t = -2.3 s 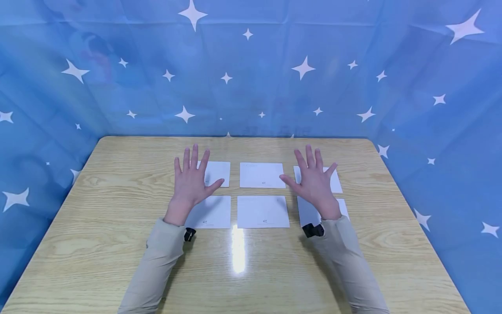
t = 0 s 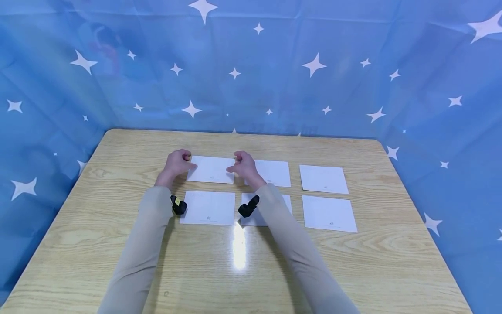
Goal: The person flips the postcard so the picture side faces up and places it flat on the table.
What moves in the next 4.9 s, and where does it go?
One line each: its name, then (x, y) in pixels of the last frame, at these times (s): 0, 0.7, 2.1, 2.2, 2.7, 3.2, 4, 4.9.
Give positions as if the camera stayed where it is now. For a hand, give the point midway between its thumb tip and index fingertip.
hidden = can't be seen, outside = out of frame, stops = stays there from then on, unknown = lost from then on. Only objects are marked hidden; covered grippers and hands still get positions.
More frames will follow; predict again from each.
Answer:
red postcard with large characters and white back: (212, 169) (211, 170) (211, 162) (211, 161) (212, 159) (212, 163) (212, 168) (212, 169)

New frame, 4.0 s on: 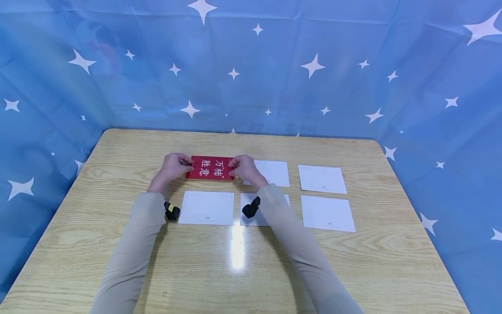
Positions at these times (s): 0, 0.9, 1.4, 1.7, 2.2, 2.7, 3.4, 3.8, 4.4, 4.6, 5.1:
left hand: (198, 165) (199, 163) (215, 159) (230, 158) (254, 160) (256, 162) (256, 165) (257, 165) (255, 166) (256, 164) (255, 159)
right hand: (234, 170) (237, 168) (259, 163) (271, 161) (284, 162) (287, 165) (286, 166) (287, 166) (294, 169) (295, 168) (298, 164)

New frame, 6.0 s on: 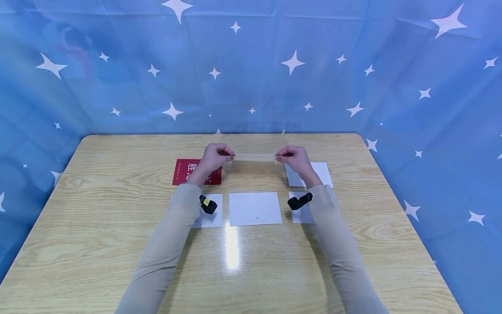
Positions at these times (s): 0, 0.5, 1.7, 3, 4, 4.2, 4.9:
dark red postcard with small text and white back: (255, 157) (256, 160) (256, 170) stops
left hand: (240, 156) (240, 158) (242, 166) (245, 168) (285, 163) (294, 165) (299, 167)
right hand: (283, 157) (284, 159) (280, 169) (280, 166) (314, 161) (320, 162) (329, 166)

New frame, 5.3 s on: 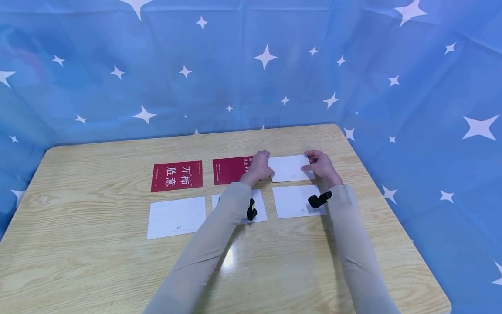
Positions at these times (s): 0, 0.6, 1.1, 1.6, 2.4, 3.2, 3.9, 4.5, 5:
navy blue postcard with white back: (291, 168) (291, 168) (291, 168) (291, 167) (295, 164) (295, 155) (295, 161) (293, 164) (292, 165)
right hand: (310, 160) (310, 161) (310, 163) (311, 161) (315, 159) (322, 154) (319, 161) (316, 164) (314, 166)

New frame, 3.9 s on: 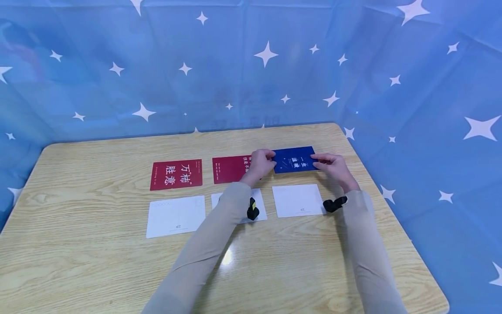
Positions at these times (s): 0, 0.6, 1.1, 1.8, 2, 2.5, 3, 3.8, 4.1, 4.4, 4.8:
left hand: (282, 158) (281, 162) (282, 165) (272, 161) (263, 159) (242, 157) (226, 160) (186, 175) (175, 183) (166, 192) (159, 201)
right hand: (319, 160) (315, 164) (314, 165) (304, 161) (298, 160) (275, 160) (251, 165) (216, 184) (207, 191) (203, 194) (201, 199)

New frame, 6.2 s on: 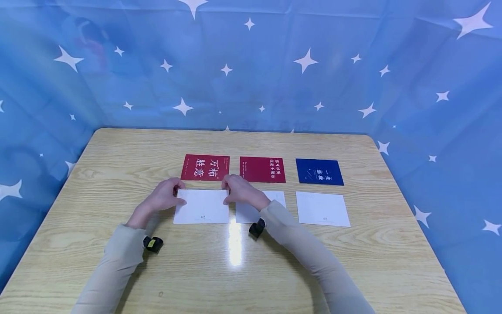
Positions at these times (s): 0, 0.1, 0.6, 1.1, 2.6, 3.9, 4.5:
pale pink postcard with red text and white back: (202, 207) (202, 207) (199, 205) (199, 197) (197, 198) (199, 203) (199, 202)
left hand: (189, 196) (189, 196) (182, 199) (181, 193) (178, 201) (184, 200) (196, 190)
right hand: (229, 197) (228, 197) (232, 199) (231, 193) (227, 204) (227, 207) (245, 190)

